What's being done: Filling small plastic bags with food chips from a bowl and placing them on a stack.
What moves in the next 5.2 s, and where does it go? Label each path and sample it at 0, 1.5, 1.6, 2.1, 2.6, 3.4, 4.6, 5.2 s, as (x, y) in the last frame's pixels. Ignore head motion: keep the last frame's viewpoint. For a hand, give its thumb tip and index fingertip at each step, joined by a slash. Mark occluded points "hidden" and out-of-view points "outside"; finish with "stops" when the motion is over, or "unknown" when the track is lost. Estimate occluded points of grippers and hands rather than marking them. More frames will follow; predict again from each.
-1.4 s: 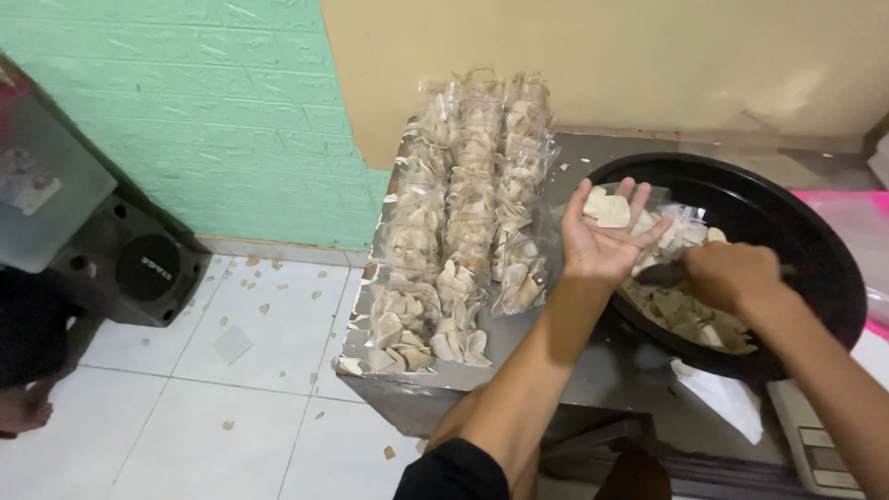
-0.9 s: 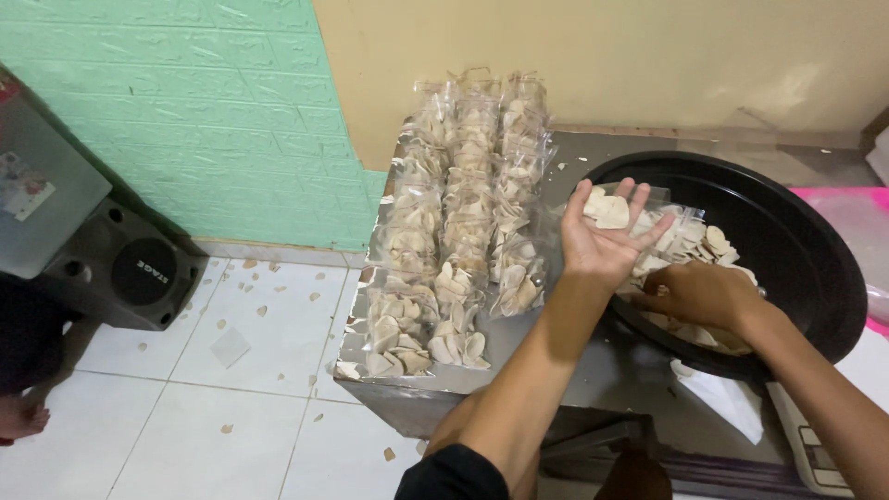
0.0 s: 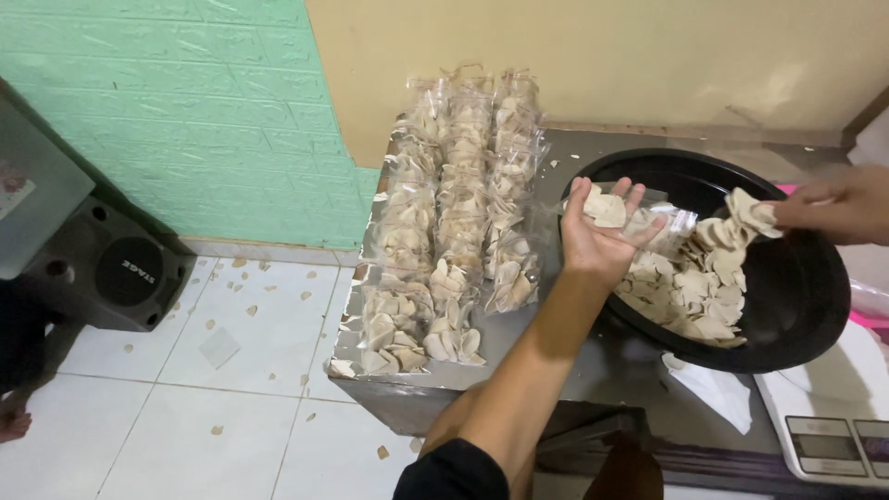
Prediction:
small clear plastic bag of chips: (620, 212) (637, 218) (630, 213) (611, 204) (612, 205) (614, 204) (622, 209) (635, 215)
metal scoop: (767, 215) (678, 212) (676, 217) (637, 271) (647, 263) (662, 249) (730, 241) (692, 194)
scoopful of pale chips: (740, 218) (645, 212) (635, 210) hidden hidden hidden hidden hidden
scoopful of pale chips: hidden hidden hidden hidden hidden hidden (716, 240) (660, 219)
left hand: (589, 182)/(586, 182) (610, 195)/(644, 187) (595, 187)/(636, 178) (572, 180)/(598, 168) (574, 181)/(597, 172) (574, 178)/(597, 169) (579, 183)/(612, 171) (589, 191)/(631, 187)
right hand: (759, 211)/(779, 235) (722, 230)/(685, 205) (727, 228)/(689, 204) (649, 270)/(655, 273) (615, 277)/(638, 276) (628, 251)/(634, 237) (716, 234)/(726, 261) (722, 176)/(728, 169)

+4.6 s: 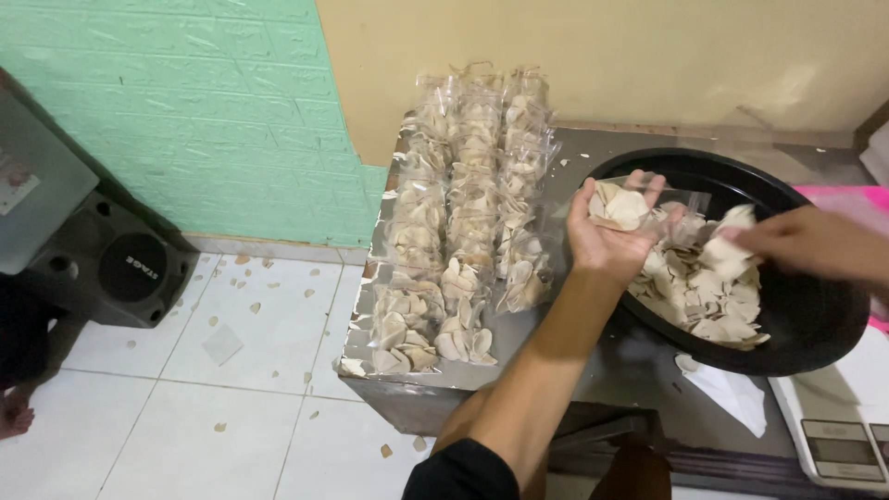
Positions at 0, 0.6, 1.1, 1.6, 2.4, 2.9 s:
small clear plastic bag of chips: (633, 208) (645, 215) (658, 218) (651, 204) (679, 184) (679, 189)
metal scoop: (743, 242) (708, 194) (695, 199) (710, 299) stops
scoopful of pale chips: (728, 240) (672, 219) hidden hidden hidden hidden
left hand: (590, 182)/(623, 171) (599, 191)/(641, 186) (621, 194)/(662, 181) (595, 191)/(641, 177) (664, 189)/(674, 182) (630, 172)/(656, 147)
right hand: (727, 235)/(737, 262) (738, 176)/(742, 170) (731, 204)/(714, 190) (742, 199)/(739, 180) (781, 176)/(757, 165) (740, 187)/(741, 179)

